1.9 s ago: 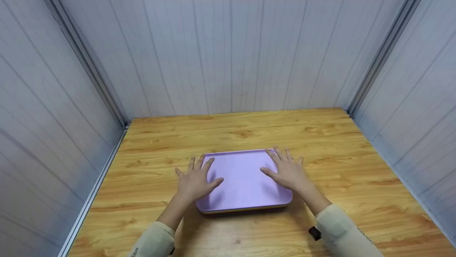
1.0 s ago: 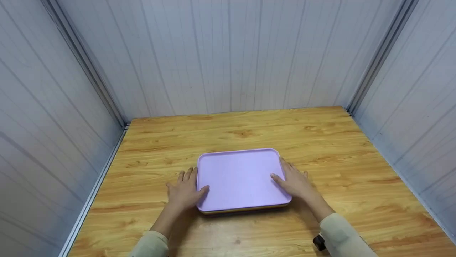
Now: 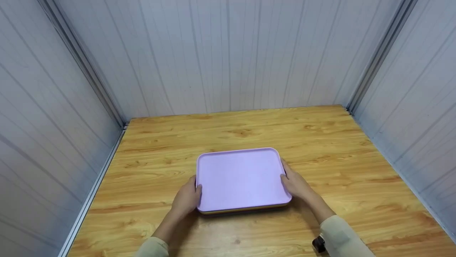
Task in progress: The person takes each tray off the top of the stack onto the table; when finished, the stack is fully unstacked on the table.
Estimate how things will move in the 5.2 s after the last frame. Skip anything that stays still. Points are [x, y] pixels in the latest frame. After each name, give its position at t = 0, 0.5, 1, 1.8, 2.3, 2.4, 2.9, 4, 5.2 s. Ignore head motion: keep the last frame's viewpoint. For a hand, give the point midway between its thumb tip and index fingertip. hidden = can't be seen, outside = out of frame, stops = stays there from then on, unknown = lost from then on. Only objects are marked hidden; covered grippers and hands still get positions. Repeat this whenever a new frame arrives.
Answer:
purple tray: [242, 179] [242, 179] [240, 180] [235, 180] [229, 179] [227, 180] [220, 181] [200, 186] [171, 194]
left hand: [196, 179] [197, 183] [194, 183] [188, 183] [183, 180] [181, 180] [174, 182] [153, 188] [122, 200]

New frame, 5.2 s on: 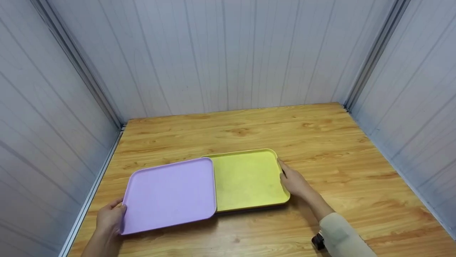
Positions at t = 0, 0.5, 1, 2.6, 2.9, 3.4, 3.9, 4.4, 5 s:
purple tray: [170, 195] [157, 198] [148, 202] hidden [148, 206] stops
left hand: [121, 202] [107, 207] [98, 210] unknown

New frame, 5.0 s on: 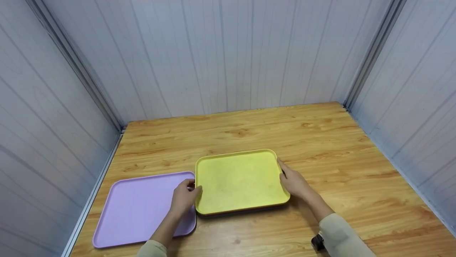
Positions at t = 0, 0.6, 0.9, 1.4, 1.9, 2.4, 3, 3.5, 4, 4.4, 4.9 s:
yellow tray: [241, 181] [240, 181] [239, 181] [235, 181] [231, 181] [230, 181] [228, 180] [219, 174] [216, 173] [216, 172] [213, 165]
left hand: [197, 182] [196, 186] [193, 186] [188, 184] [185, 184] [186, 184] [183, 185] [176, 182] [174, 184] [174, 186] [170, 182]

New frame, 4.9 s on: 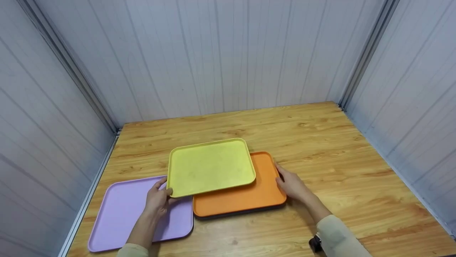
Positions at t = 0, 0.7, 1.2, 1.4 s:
yellow tray: [210, 166] [202, 159] [197, 156] [195, 154]
left hand: [167, 184] [159, 176] [154, 171] [153, 169]

